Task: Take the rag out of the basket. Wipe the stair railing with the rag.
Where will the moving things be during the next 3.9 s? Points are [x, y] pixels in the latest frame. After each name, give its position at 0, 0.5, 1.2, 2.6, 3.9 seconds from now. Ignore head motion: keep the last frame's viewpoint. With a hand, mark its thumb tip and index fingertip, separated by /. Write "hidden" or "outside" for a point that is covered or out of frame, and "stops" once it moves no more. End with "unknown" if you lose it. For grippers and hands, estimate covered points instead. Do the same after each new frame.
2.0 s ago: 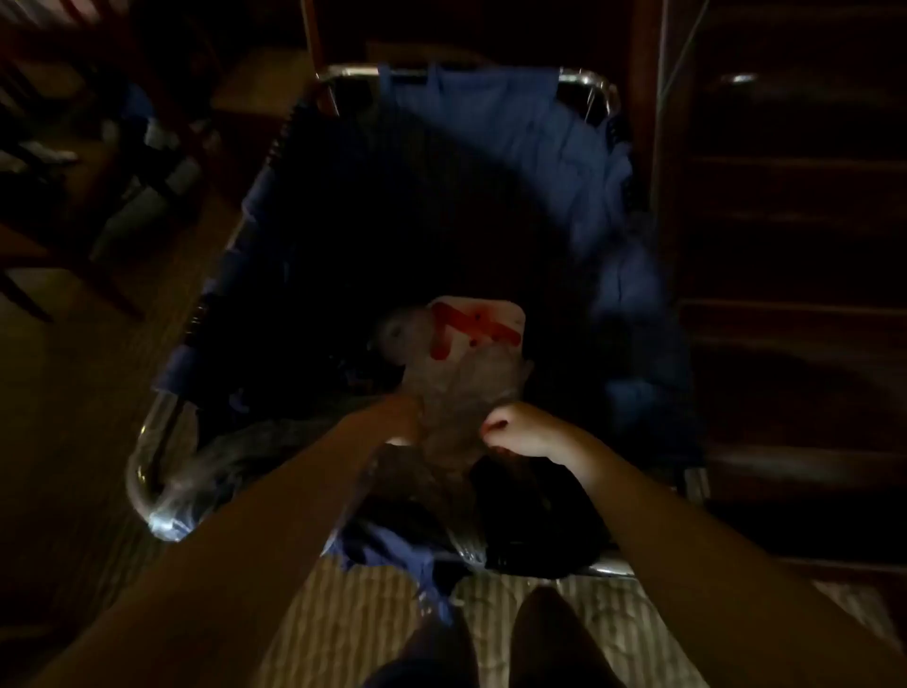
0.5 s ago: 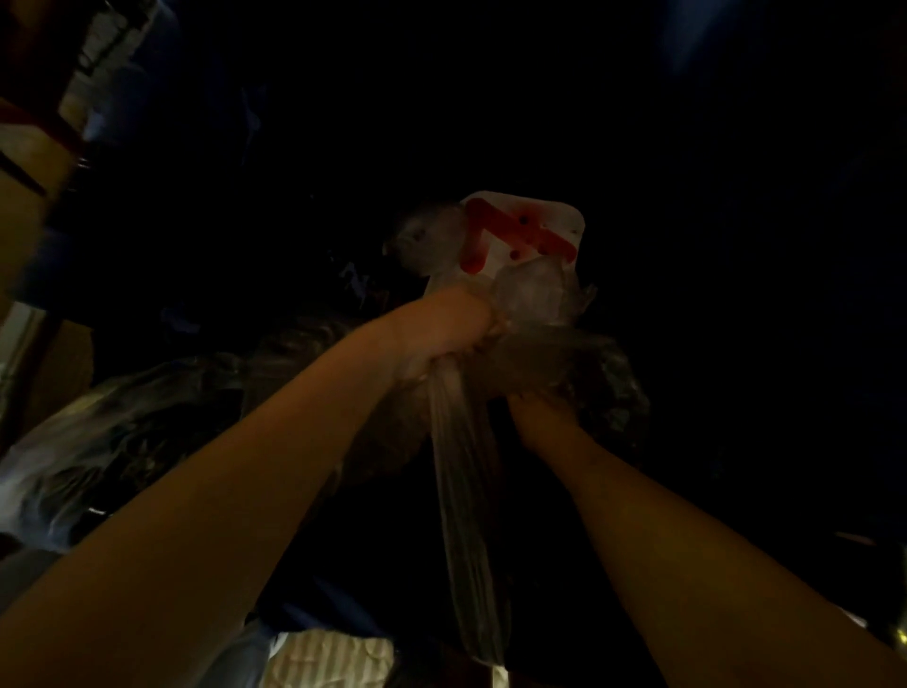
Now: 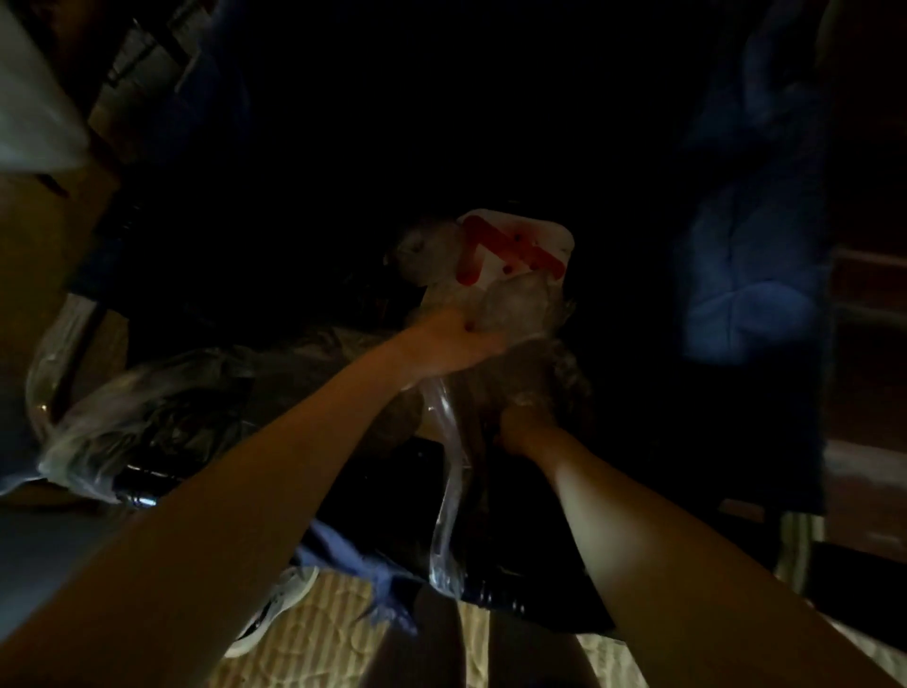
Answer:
brown cloth rag: hidden [560, 450] [622, 503] outside outside
clear plastic bag: [496, 369] [498, 365] [492, 398] [489, 418] [555, 438]
left hand: [511, 333]/[503, 341] [483, 390]/[468, 378] [548, 397]/[534, 373] [740, 419]/[834, 457] outside
right hand: [499, 427]/[504, 420] [563, 379]/[591, 417] [603, 405]/[599, 408] outside outside

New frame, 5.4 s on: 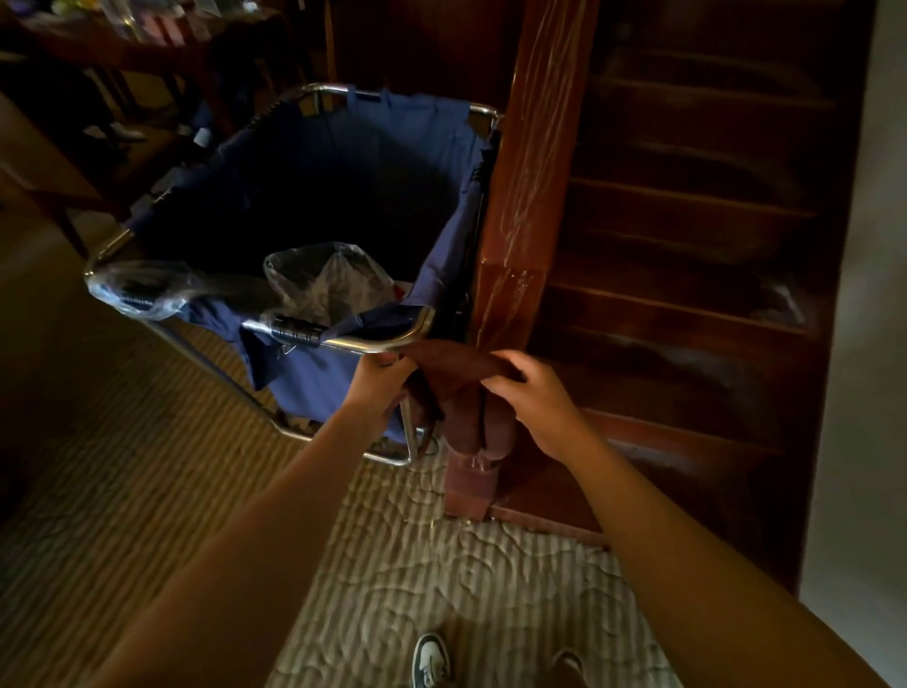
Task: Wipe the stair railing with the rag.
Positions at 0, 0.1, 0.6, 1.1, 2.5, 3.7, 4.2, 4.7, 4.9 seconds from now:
brown cloth rag: [462, 390] [462, 382] [507, 389] [526, 283] [507, 316] [483, 392] [480, 438] [477, 459] [479, 447]
left hand: [415, 363]/[415, 369] [416, 341]/[422, 360] [529, 370]/[491, 321] [535, 259]/[468, 243] [507, 290]/[475, 285] [456, 365]/[463, 363] [466, 422]/[470, 413] [466, 446]/[473, 445] [472, 441]/[466, 429]
right hand: [480, 374]/[473, 358] [476, 360]/[476, 340] [507, 327]/[493, 327] [595, 252]/[581, 248] [552, 245]/[520, 253] [524, 338]/[512, 346] [504, 402]/[491, 399] [504, 425]/[484, 428] [501, 425]/[481, 427]

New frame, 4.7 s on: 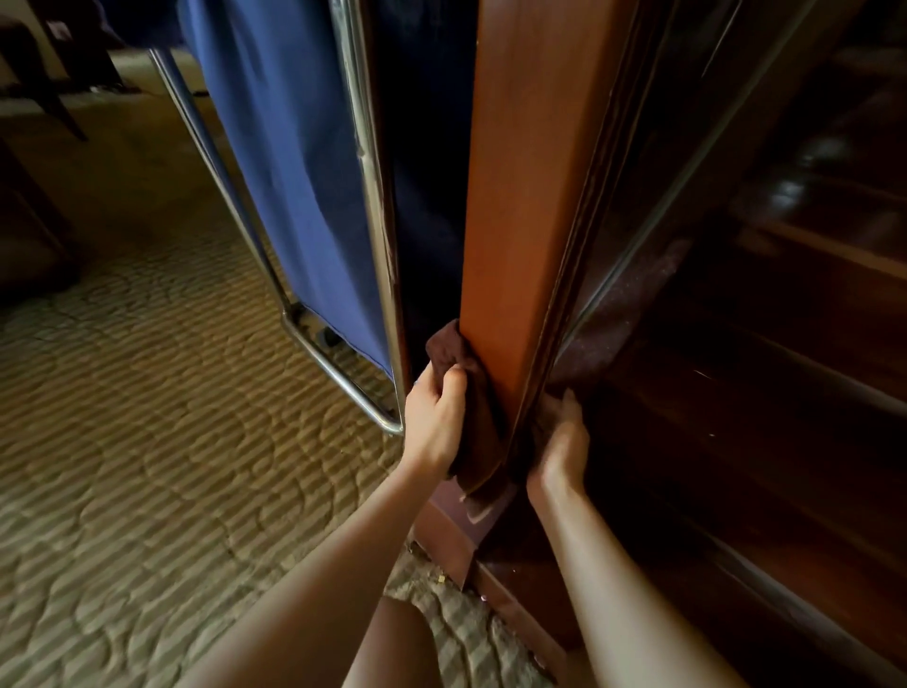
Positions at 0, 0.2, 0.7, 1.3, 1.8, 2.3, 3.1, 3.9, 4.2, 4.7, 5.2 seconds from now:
brown cloth rag: [469, 409] [479, 371] [444, 470] [441, 483] [460, 374] [456, 373] [464, 288] hidden hidden hidden hidden
left hand: [457, 365]/[474, 376] [468, 342]/[471, 323] [470, 469]/[439, 419] [469, 469]/[447, 422] [434, 297]/[456, 305] [438, 285]/[466, 302] [439, 152]/[475, 192] unknown
right hand: [564, 392]/[523, 387] [559, 397]/[520, 390] [558, 402]/[529, 392] [555, 403]/[528, 392] [571, 367]/[535, 366] [586, 319]/[553, 317] [658, 148]/[590, 153] unknown

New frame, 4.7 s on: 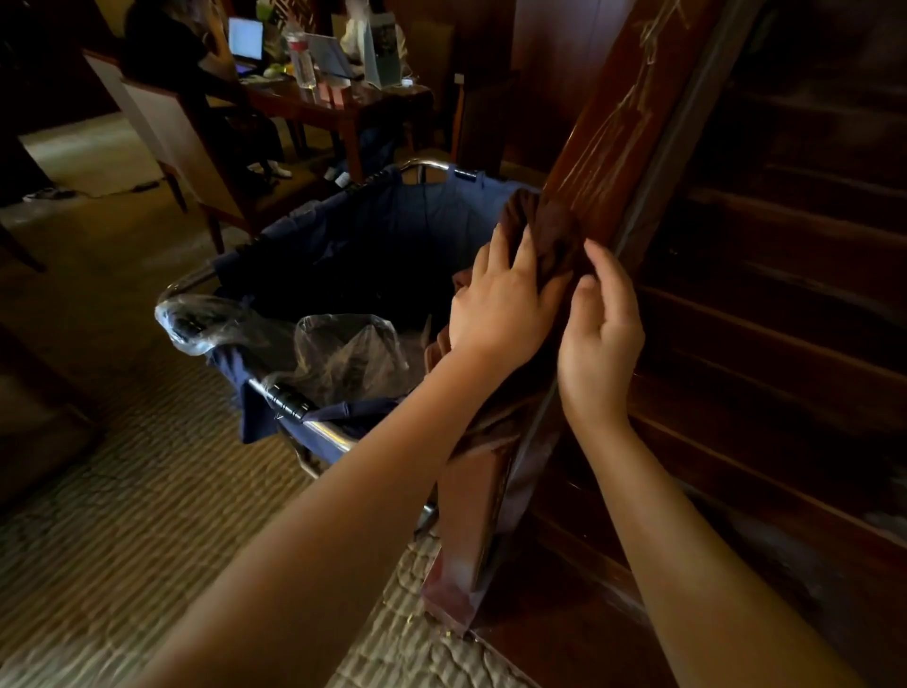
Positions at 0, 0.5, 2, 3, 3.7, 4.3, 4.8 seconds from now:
brown cloth rag: [524, 277] [492, 324] [499, 293] [553, 231] [613, 61] [633, 44] [552, 235]
left hand: [566, 270]/[532, 214] [539, 390]/[506, 304] [547, 235]/[504, 251] [591, 182]/[532, 179] [658, 56]/[622, 10] [658, 30]/outside [570, 180]/[534, 210]
right hand: [589, 282]/[590, 244] [543, 302]/[529, 285] [486, 187]/[493, 209] [534, 114]/[544, 141] [657, 10]/[632, 7] outside [544, 140]/[536, 170]

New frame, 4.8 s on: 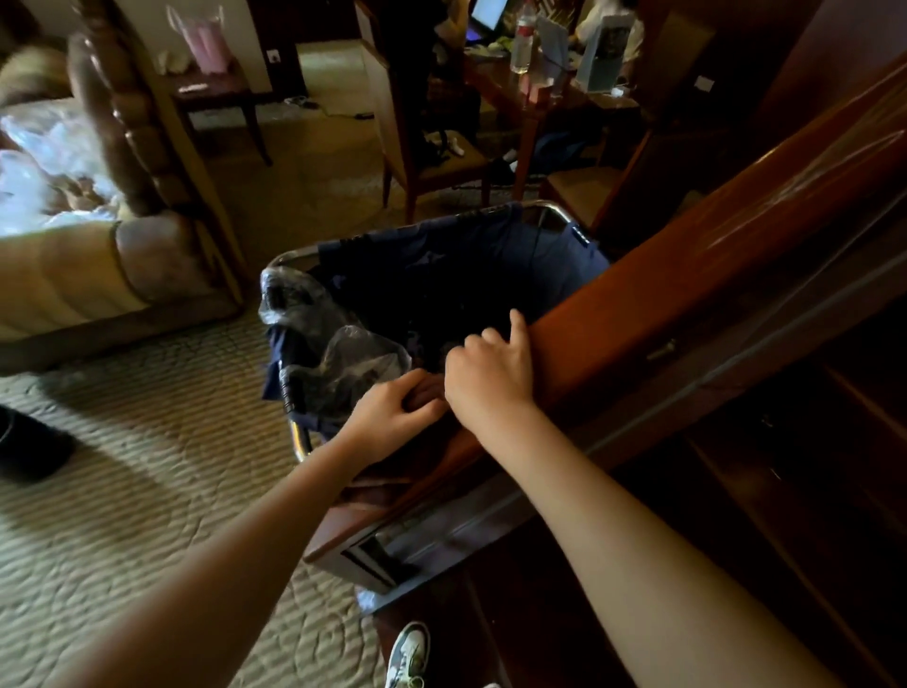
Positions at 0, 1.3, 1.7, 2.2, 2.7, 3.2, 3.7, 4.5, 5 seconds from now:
brown cloth rag: [418, 433] [313, 468] [503, 320] [665, 294] [773, 251] [682, 253] [792, 164] [848, 128] [877, 61]
left hand: [450, 398]/[445, 390] [296, 419]/[304, 422] [490, 236]/[536, 254] [655, 243]/[652, 236] [759, 136]/[766, 136] [645, 179]/[651, 173] [787, 138]/[796, 104] [801, 130]/[792, 97] [886, 44]/outside
right hand: [452, 351]/[456, 362] [341, 392]/[325, 389] [485, 236]/[487, 247] [769, 219]/[770, 243] [778, 180]/[803, 150] [663, 240]/[699, 206] [829, 93]/[853, 77] [872, 105]/outside outside

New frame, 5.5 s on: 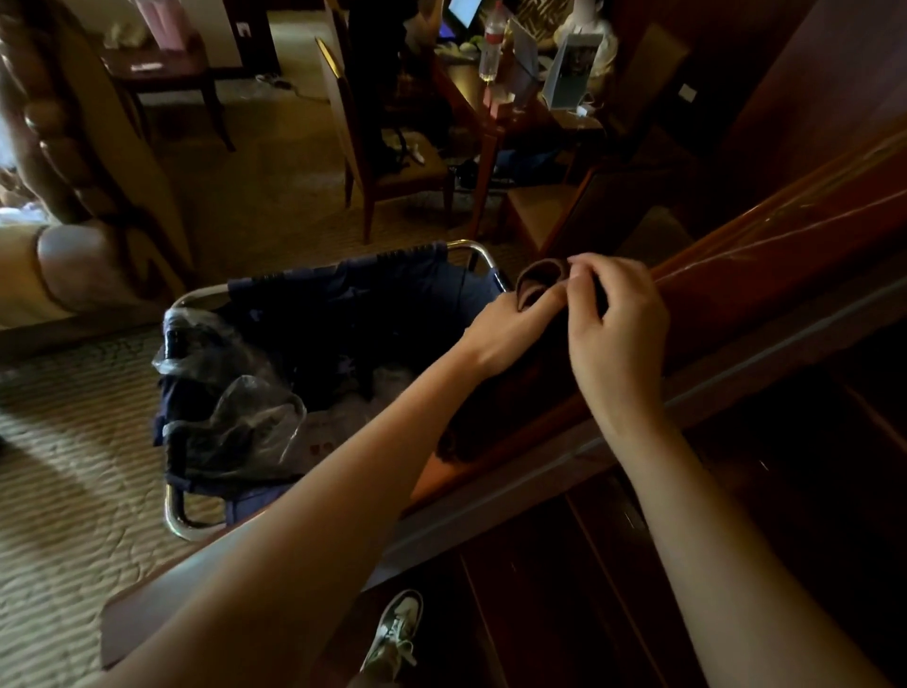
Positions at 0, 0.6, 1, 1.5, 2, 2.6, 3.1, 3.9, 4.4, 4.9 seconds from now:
brown cloth rag: [522, 372] [399, 468] [402, 475] [328, 519] [577, 374] [700, 282] [764, 272] [725, 300] [717, 280] [479, 428]
left hand: [586, 275]/[564, 322] [416, 385]/[394, 422] [413, 391]/[387, 428] [321, 459]/[321, 471] [645, 289]/[605, 286] [764, 347]/[754, 237] [804, 316]/[826, 210] [762, 315]/[774, 216] [817, 233]/[803, 198] [518, 380]/[487, 384]
right hand: [583, 263]/[575, 254] [406, 352]/[415, 370] [411, 359]/[417, 376] [341, 417]/[344, 429] [641, 264]/[621, 247] [796, 328]/[803, 248] [843, 302]/[875, 222] [815, 290]/[844, 214] [834, 177]/[837, 142] [519, 329]/[516, 343]

